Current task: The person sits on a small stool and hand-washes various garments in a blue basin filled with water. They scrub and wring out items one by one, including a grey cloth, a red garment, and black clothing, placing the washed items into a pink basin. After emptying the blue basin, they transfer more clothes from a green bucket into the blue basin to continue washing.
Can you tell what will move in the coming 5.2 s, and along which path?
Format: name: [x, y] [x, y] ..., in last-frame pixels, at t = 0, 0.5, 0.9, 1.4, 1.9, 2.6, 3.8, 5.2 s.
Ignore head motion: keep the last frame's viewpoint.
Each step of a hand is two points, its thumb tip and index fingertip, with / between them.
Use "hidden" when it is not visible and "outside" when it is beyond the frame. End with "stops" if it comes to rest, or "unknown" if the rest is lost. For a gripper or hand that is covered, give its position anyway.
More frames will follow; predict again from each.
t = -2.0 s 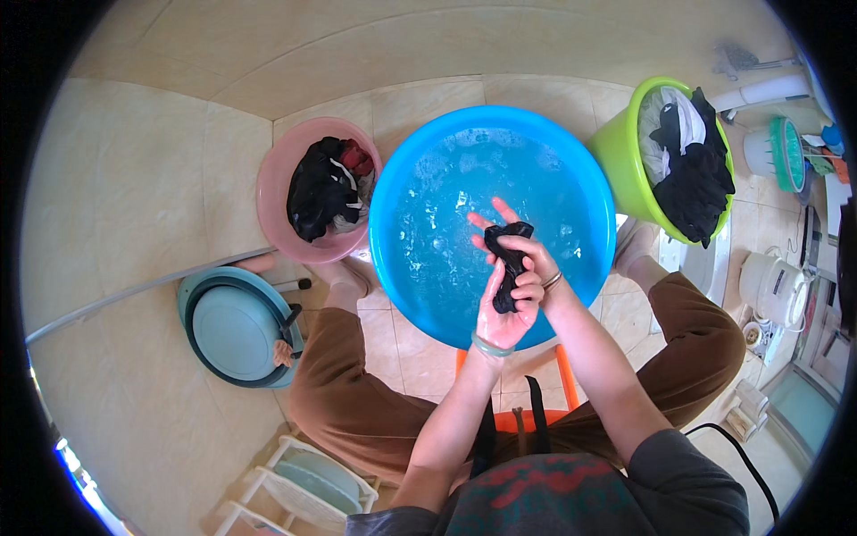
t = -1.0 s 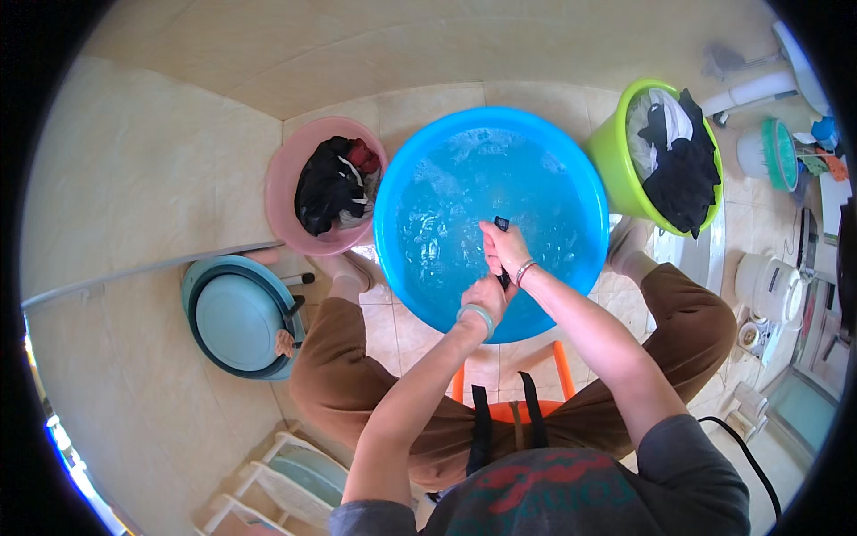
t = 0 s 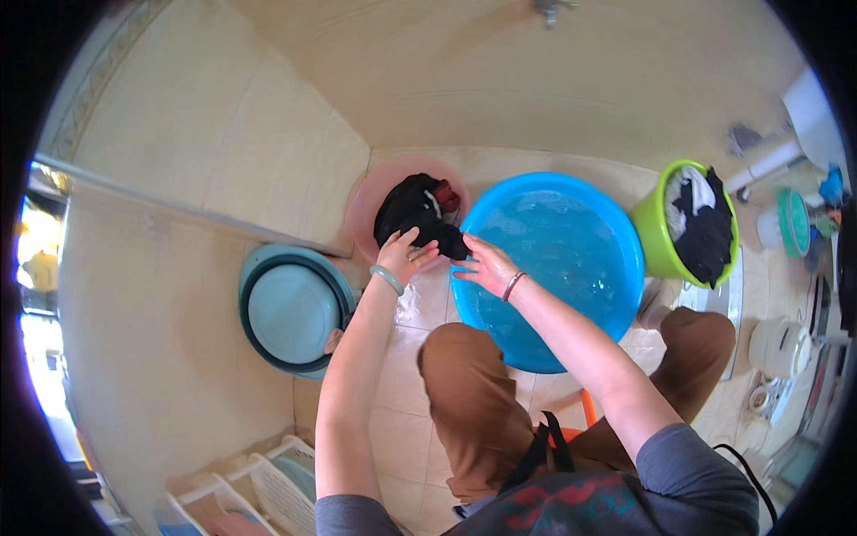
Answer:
small black cloth: [443, 240] [416, 240] hidden hidden hidden hidden hidden hidden
pink basin with washed clothes: [407, 212] [407, 212] [413, 222] [409, 257] [433, 256] stops
large blue basin: [548, 272] [548, 272] [548, 272] [548, 272] [548, 272] [536, 277] [562, 305] [614, 325]
lime green bucket: [684, 225] [684, 225] [684, 225] [684, 225] [684, 219] [691, 209] [700, 209] [700, 209]
left hand: [417, 229]/[409, 230] [425, 277]/[429, 283] [416, 276]/[415, 278] [409, 304]/[414, 306] [545, 231]/[545, 231] [472, 253]/[464, 241] [477, 304]/[462, 301] [569, 344]/[556, 349]
right hand: [467, 237]/[462, 235] [504, 265]/[500, 270] [583, 309]/[580, 312] [674, 288]/[660, 298] [677, 259]/[671, 254] [689, 248]/[690, 246] [625, 357]/[626, 359] [597, 401]/[592, 405]

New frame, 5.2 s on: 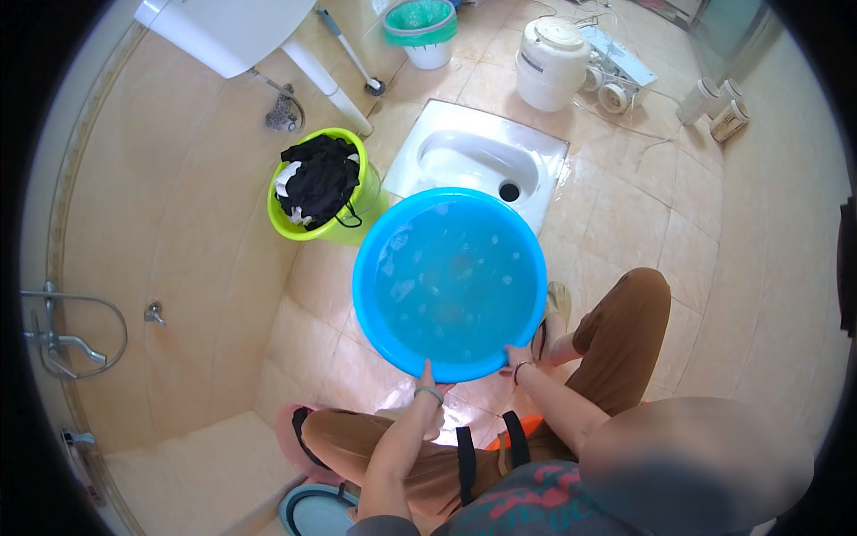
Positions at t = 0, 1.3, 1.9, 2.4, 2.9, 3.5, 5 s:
large blue basin: [450, 284] [454, 279] [461, 278] [456, 279] [460, 279] [466, 275] [476, 272]
left hand: [433, 348]/[445, 354] [416, 353]/[415, 359] [415, 323]/[413, 318] [462, 375]/[454, 354] [423, 365]/[433, 353] [433, 363]/[444, 353] [458, 367]/[467, 361]
right hand: [513, 336]/[524, 336] [489, 351]/[487, 362] [490, 356]/[490, 380] [477, 379]/[471, 363] [495, 361]/[491, 355] [511, 353]/[506, 350] [509, 358]/[504, 355]

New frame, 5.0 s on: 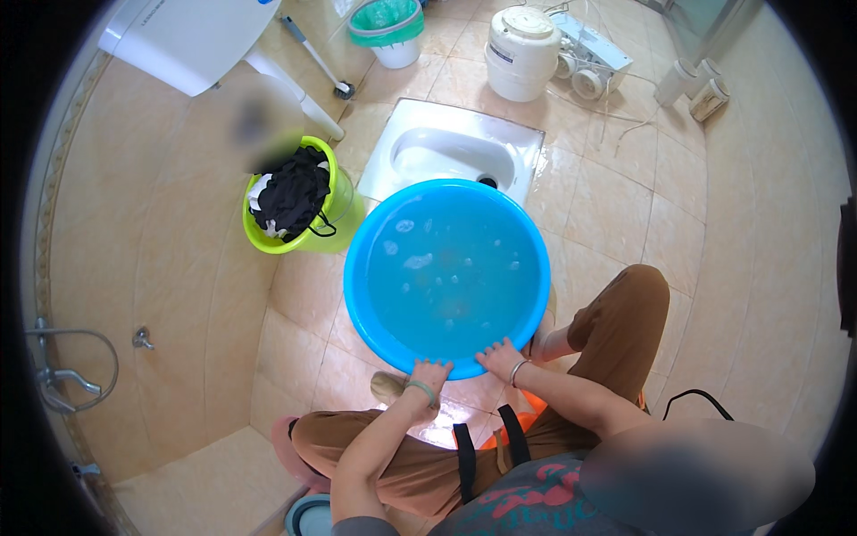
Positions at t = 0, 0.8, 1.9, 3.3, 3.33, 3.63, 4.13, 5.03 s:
large blue basin: [447, 279] [447, 271] [443, 261] [443, 241] [444, 239] [450, 234] [450, 257] [447, 234]
left hand: [439, 375]/[447, 368] [435, 365]/[446, 358] [426, 350]/[440, 342] [420, 282]/[436, 277] [420, 278]/[436, 273] [424, 256]/[442, 250] [433, 341]/[447, 330] [428, 298]/[440, 283]
right hand: [489, 362]/[484, 358] [491, 351]/[485, 349] [495, 340]/[486, 337] [495, 287]/[483, 279] [495, 284]/[483, 276] [503, 265]/[489, 259] [496, 323]/[493, 321] [504, 259]/[500, 262]

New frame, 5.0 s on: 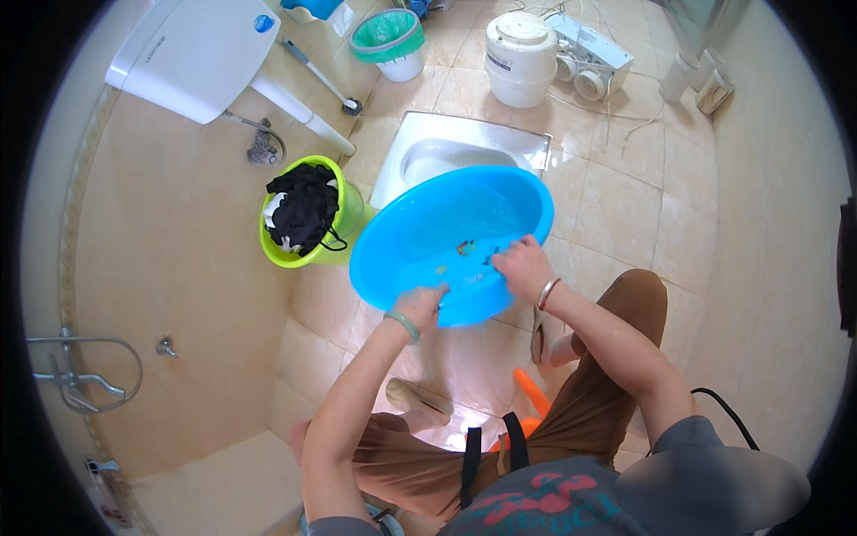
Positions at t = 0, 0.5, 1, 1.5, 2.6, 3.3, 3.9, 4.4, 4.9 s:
large blue basin: [451, 245] [469, 220] [456, 197] [439, 157] [456, 276] [418, 313] [350, 350] [317, 358] [325, 351]
left hand: [435, 307]/[446, 292] [456, 195]/[464, 194] [464, 187]/[470, 191] [482, 198]/[475, 204] [413, 319]/[419, 322] [370, 382]/[381, 381] [331, 412]/[340, 407] [349, 423]/[351, 415] [375, 415]/[368, 402]
right hand: [508, 268]/[504, 271] [534, 206]/[525, 207] [517, 232]/[507, 223] [486, 256]/[474, 243] [479, 363]/[463, 344] [447, 391]/[439, 384] [395, 409]/[386, 403] [375, 378]/[370, 384] [390, 360]/[385, 364]

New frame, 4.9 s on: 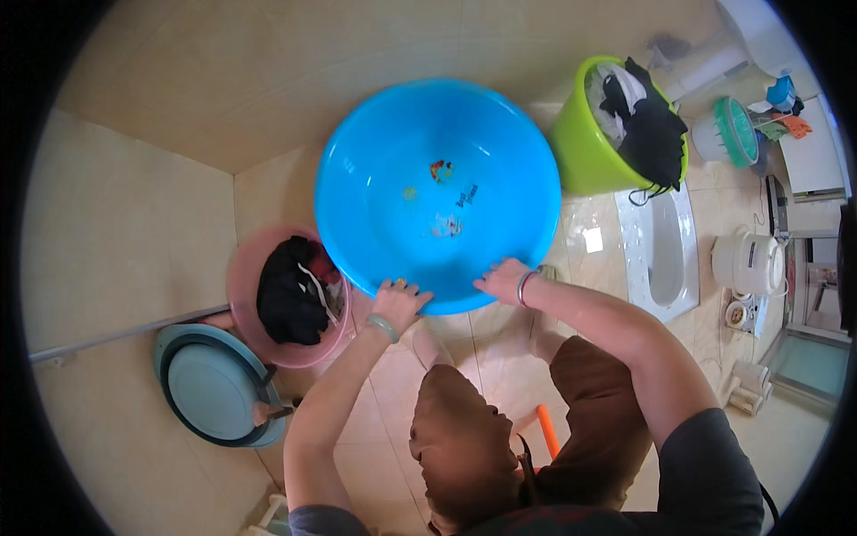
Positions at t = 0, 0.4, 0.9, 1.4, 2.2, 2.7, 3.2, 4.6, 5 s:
large black garment: [652, 133] [652, 133] [652, 133] [659, 121] [730, 96] [494, 157] [444, 209] stops
small white cloth: [625, 86] [625, 86] [625, 86] [625, 86] [625, 86] [625, 86] [628, 86] [459, 160] [459, 160]
left hand: [417, 318]/[428, 299] [431, 319]/[437, 293] [421, 327]/[430, 307] [417, 171]/[419, 164] [530, 153]/[536, 152] [420, 179]/[423, 174] [433, 170]/[429, 153] [454, 185]/[444, 161] [434, 139]/[427, 116]
right hand: [497, 291]/[485, 286] [509, 294]/[498, 266] [500, 298]/[492, 284] [605, 120]/[609, 88] unknown

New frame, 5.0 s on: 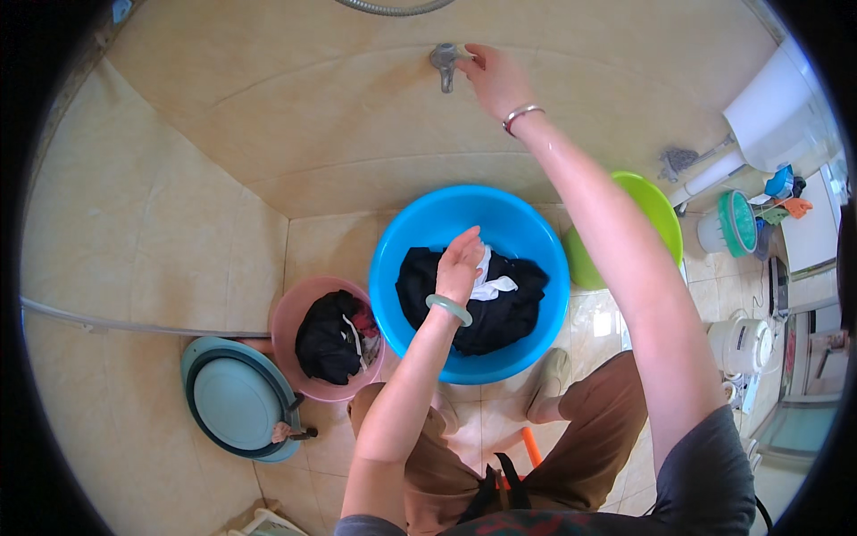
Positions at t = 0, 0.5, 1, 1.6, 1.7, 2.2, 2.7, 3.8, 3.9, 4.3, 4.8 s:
lime green bucket: [633, 228] [633, 228] [633, 228] [633, 228] [633, 228] [633, 228] [633, 228] [633, 228] [633, 228] [637, 233] [634, 247]
light grey garment: [651, 246] [651, 246] [651, 246] [631, 228] [644, 220] [590, 222] [503, 263] [488, 303] [488, 301] [491, 293] [485, 291]
left hand: [480, 247]/[476, 227] [479, 246]/[476, 231] [535, 248]/[529, 238] [560, 259]/[563, 255] [566, 259]/[569, 256] [526, 227]/[546, 227] [420, 291]/[423, 279] [436, 318]/[406, 277] [448, 323]/[428, 283] [490, 323]/[488, 289] [573, 314]/[582, 281]
right hand: [458, 57]/[467, 48] [485, 61]/[477, 55] [569, 236]/[566, 234] [647, 243]/[650, 248] [668, 231]/[668, 237] [612, 244]/[609, 238] [579, 246]/[578, 255] [536, 285]/[533, 259] [530, 293]/[525, 272] [593, 264]/[598, 237] [602, 301]/[601, 290]

